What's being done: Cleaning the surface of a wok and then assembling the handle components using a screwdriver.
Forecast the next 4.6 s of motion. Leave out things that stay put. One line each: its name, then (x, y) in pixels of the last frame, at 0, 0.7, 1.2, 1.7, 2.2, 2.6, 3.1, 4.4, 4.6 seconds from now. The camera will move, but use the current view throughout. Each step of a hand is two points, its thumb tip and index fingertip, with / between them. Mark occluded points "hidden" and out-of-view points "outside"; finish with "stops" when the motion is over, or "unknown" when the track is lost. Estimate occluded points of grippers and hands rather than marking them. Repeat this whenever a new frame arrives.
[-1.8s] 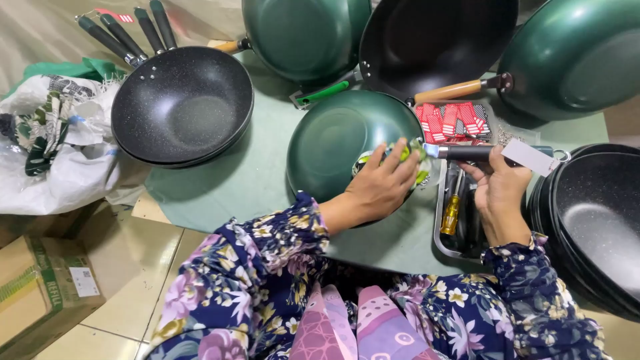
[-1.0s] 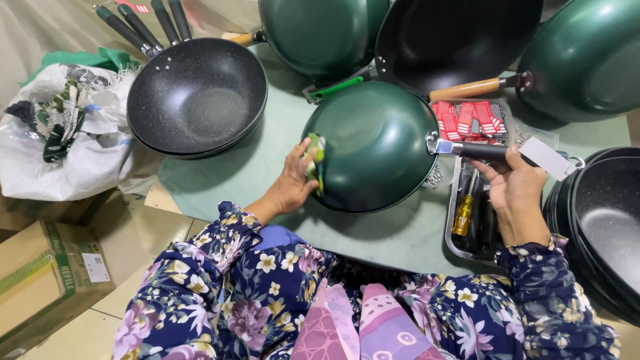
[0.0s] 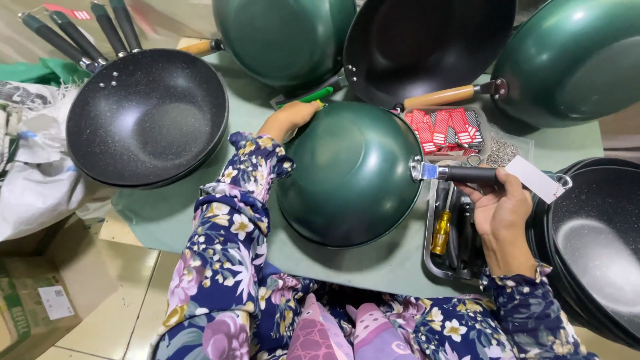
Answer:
green wok with black handle: (350, 173) (348, 180) (350, 175) (351, 179) (351, 178) (355, 176) (353, 178) (350, 186) (353, 186)
green and yellow patterned cloth: (316, 106) (414, 144) (396, 221) (370, 144) (276, 157) (315, 186) (406, 149) (277, 160) (284, 176)
left hand: (324, 103)/(326, 110) (420, 151)/(408, 145) (392, 241)/(409, 228) (368, 168)/(375, 142) (276, 164)/(278, 159) (319, 213)/(313, 174) (417, 175)/(414, 161) (274, 160)/(279, 169) (286, 182)/(272, 172)
right hand: (499, 172)/(497, 174) (496, 171)/(499, 173) (499, 173)/(499, 179) (500, 176)/(503, 180) (501, 174)/(504, 181) (505, 168)/(506, 177) (505, 173)/(502, 177) (501, 170)/(508, 175) (500, 170)/(510, 177)

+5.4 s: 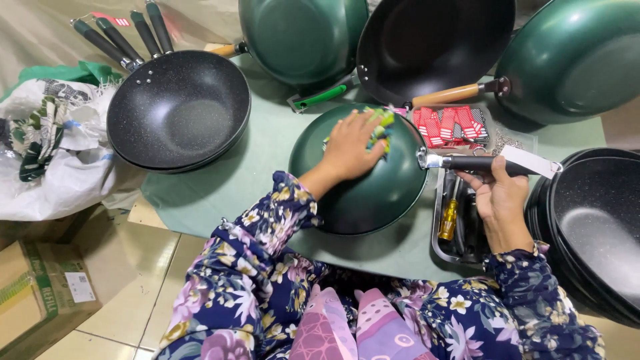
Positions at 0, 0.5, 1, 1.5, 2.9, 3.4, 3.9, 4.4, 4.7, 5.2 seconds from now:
green and yellow patterned cloth: (376, 128) (323, 131) (333, 187) (411, 162) (553, 163) (475, 158) (516, 154) (525, 159) (468, 158) (482, 160)
left hand: (384, 144)/(382, 116) (326, 139)/(316, 123) (343, 219)/(330, 175) (412, 176)/(426, 155) (562, 181)/(552, 163) (478, 178)/(488, 147) (515, 172)/(531, 147) (526, 175)/(540, 158) (464, 170)/(481, 153) (484, 174)/(497, 152)
right hand: (497, 155)/(498, 159) (492, 154)/(495, 160) (490, 153)/(499, 161) (546, 167)/(501, 156) (586, 170)/(528, 141) (566, 173)/(502, 157) (566, 163)/(511, 144) (564, 167)/(516, 146) (542, 165)/(496, 159) (548, 170)/(497, 155)

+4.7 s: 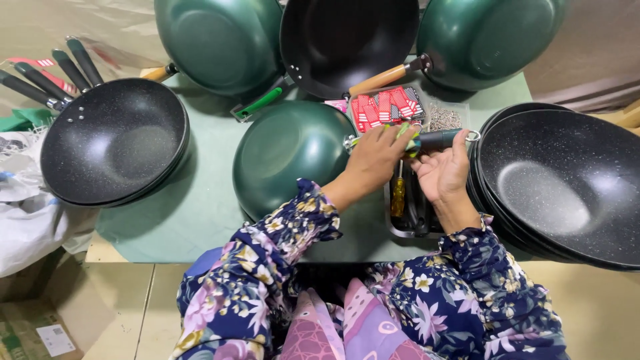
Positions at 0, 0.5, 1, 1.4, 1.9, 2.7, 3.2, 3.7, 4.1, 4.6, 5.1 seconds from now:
green and yellow patterned cloth: (405, 136) (417, 135) (451, 130) (386, 135) (346, 137) (323, 101) (259, 116) (236, 173) (273, 196) (325, 150) (281, 123)
left hand: (405, 149)/(414, 129) (422, 148)/(428, 125) (453, 144)/(459, 124) (381, 154)/(392, 134) (344, 155)/(343, 140) (321, 99)/(320, 99) (258, 120)/(261, 118) (234, 175)/(237, 180) (293, 205)/(260, 193) (335, 171)/(332, 138) (282, 131)/(277, 114)
right hand: (466, 130)/(430, 132) (472, 134)/(430, 128) (477, 128)/(437, 118) (430, 130)/(430, 136) (423, 135)/(426, 134) (425, 133)/(431, 130) (426, 130)/(438, 127) (426, 128)/(446, 123) (429, 130)/(446, 126) (430, 133)/(438, 129) (432, 136)/(435, 134)

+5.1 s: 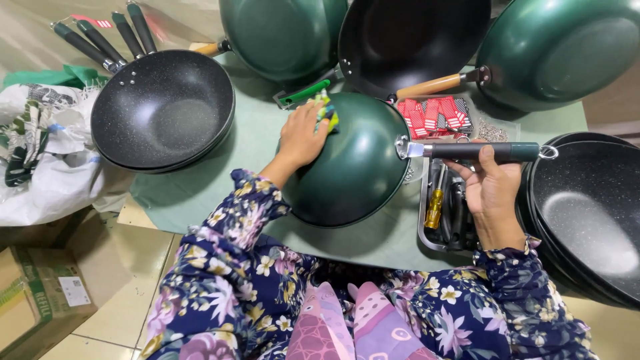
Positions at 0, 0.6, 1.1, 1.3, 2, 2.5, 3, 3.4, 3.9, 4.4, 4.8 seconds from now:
green and yellow patterned cloth: (324, 112) (298, 169) (374, 152) (386, 123) (351, 101) (281, 138) (292, 170) (343, 170) (375, 119) (313, 112) (282, 147)
left hand: (325, 121)/(321, 103) (303, 180)/(293, 155) (381, 173)/(391, 146) (388, 134)/(395, 118) (346, 94)/(344, 107) (272, 136)/(279, 147) (297, 180)/(279, 165) (354, 193)/(348, 157) (378, 134)/(379, 110) (315, 114)/(310, 106) (283, 150)/(275, 142)

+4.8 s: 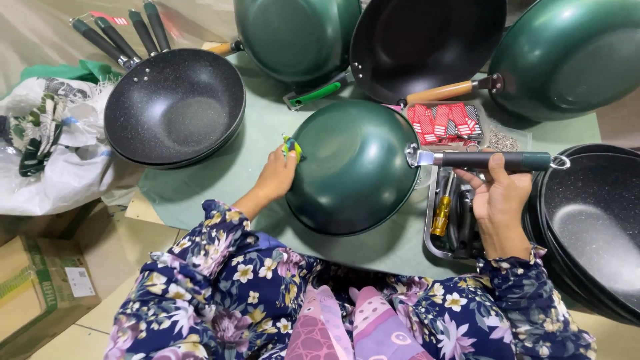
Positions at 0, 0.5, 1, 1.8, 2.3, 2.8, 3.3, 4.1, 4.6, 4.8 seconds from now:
green and yellow patterned cloth: (291, 149) (356, 174) (401, 126) (342, 102) (288, 140) (307, 202) (365, 188) (405, 141) (405, 198) (416, 170)
left hand: (292, 152)/(284, 144) (365, 201)/(366, 160) (406, 143)/(405, 128) (345, 103)/(343, 102) (287, 139)/(288, 146) (315, 201)/(286, 197) (365, 211)/(378, 180) (424, 170)/(427, 152) (410, 221)/(425, 205) (404, 189)/(427, 171)
right hand: (494, 153)/(500, 155) (493, 152)/(488, 153) (495, 154)/(495, 153) (496, 155)/(506, 154) (494, 153)/(509, 153) (498, 153)/(516, 152) (496, 155)/(506, 154) (498, 163)/(502, 163) (498, 159)/(502, 159) (498, 158)/(501, 156)

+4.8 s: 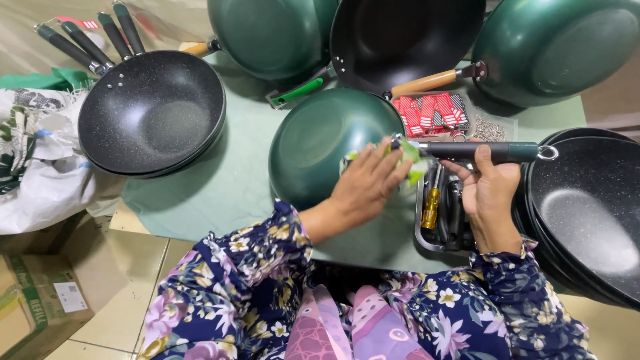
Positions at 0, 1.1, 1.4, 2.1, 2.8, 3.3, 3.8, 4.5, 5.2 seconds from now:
green and yellow patterned cloth: (400, 160) (380, 97) (354, 96) (272, 136) (345, 173) (387, 124) (391, 156) (318, 114) (362, 158)
left hand: (389, 180)/(411, 160) (387, 92)/(386, 95) (350, 94)/(356, 102) (270, 139)/(274, 140) (332, 194)/(321, 152) (385, 123)/(381, 110) (389, 193)/(402, 167) (317, 124)/(315, 107) (366, 184)/(370, 147)
right hand: (482, 144)/(485, 142) (487, 146)/(494, 144) (486, 142)/(497, 141) (484, 137)/(497, 137) (485, 137)/(485, 145) (486, 140)/(488, 147) (484, 148)/(486, 156) (483, 146)/(486, 156) (482, 144)/(490, 152)

